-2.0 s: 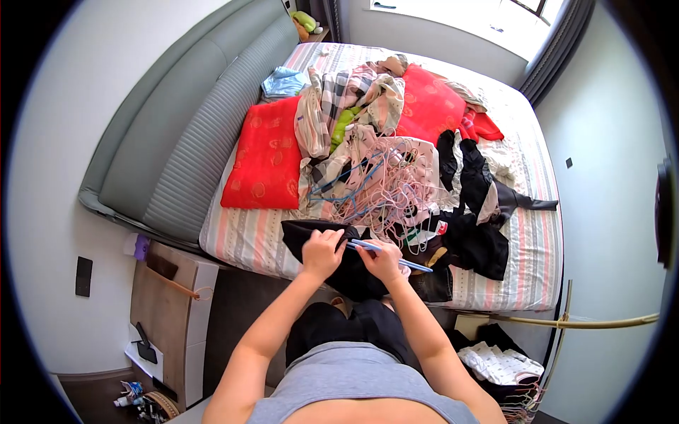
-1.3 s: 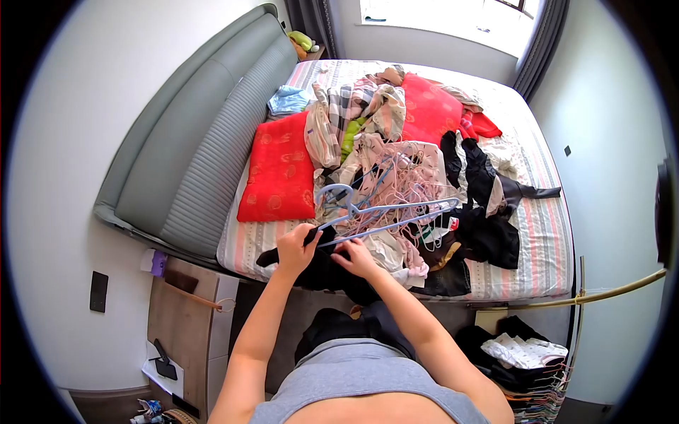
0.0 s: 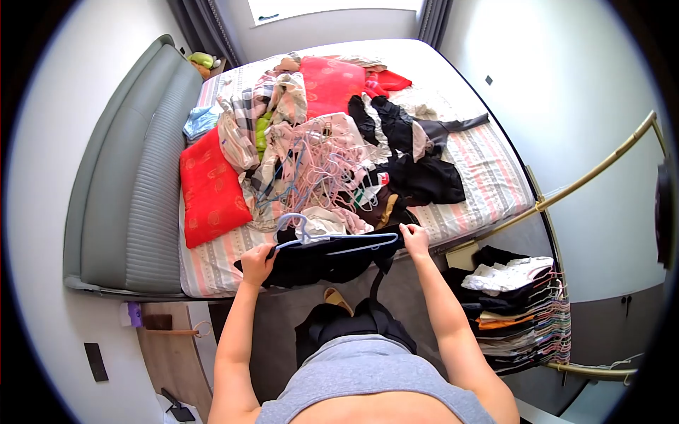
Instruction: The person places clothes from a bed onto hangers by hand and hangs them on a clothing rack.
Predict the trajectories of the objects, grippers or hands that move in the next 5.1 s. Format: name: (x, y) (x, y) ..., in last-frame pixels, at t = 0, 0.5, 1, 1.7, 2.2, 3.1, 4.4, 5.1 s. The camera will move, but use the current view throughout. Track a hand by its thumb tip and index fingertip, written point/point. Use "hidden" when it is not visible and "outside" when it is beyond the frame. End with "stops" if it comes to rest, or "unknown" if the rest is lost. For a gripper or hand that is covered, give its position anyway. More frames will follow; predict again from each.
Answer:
black garment with strap: (324, 263) (375, 261) (426, 265) (472, 259) (482, 273) (513, 271) (508, 263) (508, 263)
light blue plastic hanger: (324, 241) (404, 255) (449, 253) (500, 236) (516, 264) (538, 277) (538, 277) hidden
left hand: (277, 251)/(272, 248) (356, 253)/(360, 243) (415, 239)/(425, 235) (502, 211)/(511, 206) (516, 252)/(523, 242) (536, 267)/(537, 265) (370, 200)/(371, 199) (392, 187)/(391, 185)
right hand: (400, 225)/(404, 230) (480, 260)/(477, 264) (516, 288)/(509, 296) (520, 260)/(521, 263) (521, 270)/(517, 277) (526, 278)/(523, 282) (398, 188)/(396, 181) (409, 175)/(401, 156)

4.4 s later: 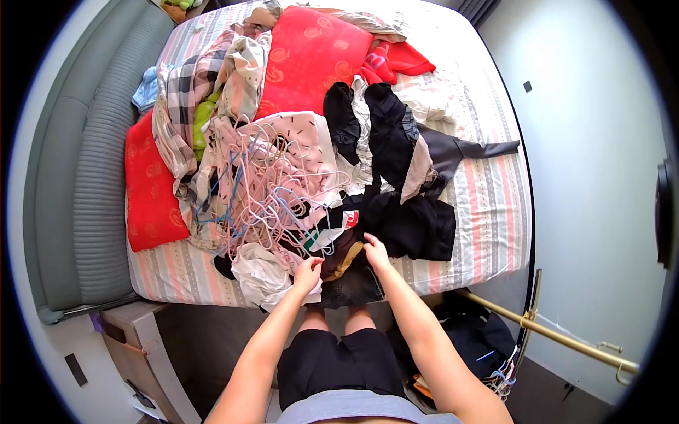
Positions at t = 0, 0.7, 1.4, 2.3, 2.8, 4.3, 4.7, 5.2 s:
black top: (412, 228) (410, 227) (363, 259) (254, 301) (267, 285) (261, 274) (251, 276) (267, 273)
pink plastic hanger: hidden hidden hidden hidden hidden (226, 236) (221, 251) (234, 253)
blue wire hanger: hidden (229, 195) (229, 195) (229, 195) (229, 195) (220, 202) (205, 220) (208, 233)
left hand: (319, 264)/(322, 260) (350, 259)/(351, 254) (347, 265)/(338, 247) (198, 312)/(200, 309) (206, 282)/(207, 290) (189, 291)/(185, 287) (184, 278)/(176, 270) (207, 261)/(202, 262)
right hand: (365, 245)/(366, 231) (386, 227)/(383, 195) (382, 249)/(366, 246) (246, 305)/(239, 307) (250, 287)/(247, 286) (242, 215)/(240, 211) (232, 228)/(225, 232) (250, 233)/(244, 238)

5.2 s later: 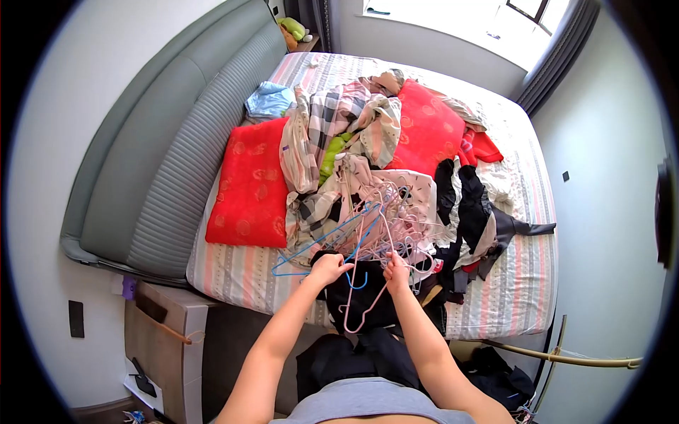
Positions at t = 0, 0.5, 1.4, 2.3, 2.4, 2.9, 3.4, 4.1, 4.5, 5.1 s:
pink plastic hanger: (373, 265) (360, 264) (371, 299) (406, 292) (405, 294) (418, 296) (415, 274) (416, 265) (417, 271) (335, 279)
blue wire hanger: (331, 247) (343, 242) (351, 269) (337, 241) (338, 228) (334, 214) stops
left hand: (351, 265)/(340, 267) (350, 261)/(345, 265) (347, 283)/(341, 284) (326, 265)/(320, 268) (332, 256)/(325, 257) (378, 229)/(375, 222) (383, 226)/(380, 210) (378, 226)/(375, 220) (367, 228)/(359, 224) (340, 293)/(348, 297)
right hand: (395, 251)/(388, 254) (372, 257)/(363, 266) (382, 292)/(375, 288) (428, 277)/(421, 278) (421, 276)/(413, 279) (430, 286)/(424, 292) (430, 272)/(425, 276) (425, 268)/(421, 273) (426, 264)/(421, 267) (350, 299)/(345, 283)

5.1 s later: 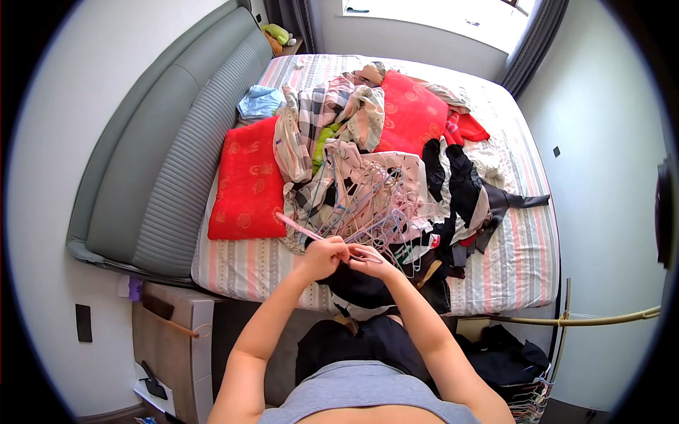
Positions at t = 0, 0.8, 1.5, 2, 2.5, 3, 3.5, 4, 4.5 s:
black top: (359, 284) (369, 286) (413, 299) (400, 279) (391, 289) (402, 291) (393, 285) (386, 296) (419, 304)
pink plastic hanger: (331, 244) (426, 312) (478, 347) (499, 346) (502, 333) (483, 307) (436, 297) (442, 304) (477, 339)
left hand: (336, 256)/(343, 257) (372, 278)/(374, 265) (455, 323)/(466, 317) (504, 352)/(514, 346) (484, 338)/(480, 334) (460, 318)/(459, 311) (416, 297)/(416, 290) (422, 307)/(422, 300) (447, 275)/(436, 275)
right hand: (347, 265)/(341, 250) (440, 322)/(437, 322) (484, 342)/(480, 344) (499, 335)/(490, 347) (504, 331)/(499, 331) (466, 328)/(477, 321) (455, 331)/(457, 328) (437, 340)/(437, 330) (475, 350)/(474, 351)

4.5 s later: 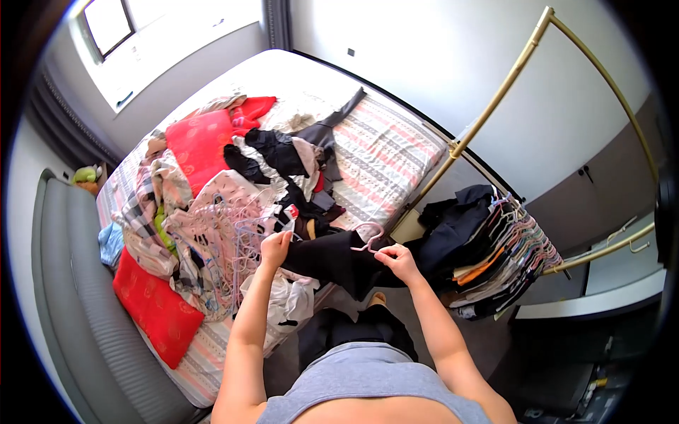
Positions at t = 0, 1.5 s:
black top: (334, 262) (482, 213)
pink plastic hanger: (368, 246) (498, 201)
left hand: (290, 232)/(286, 239) (491, 206)/(489, 203)
right hand: (376, 255)/(378, 255) (493, 211)/(489, 210)

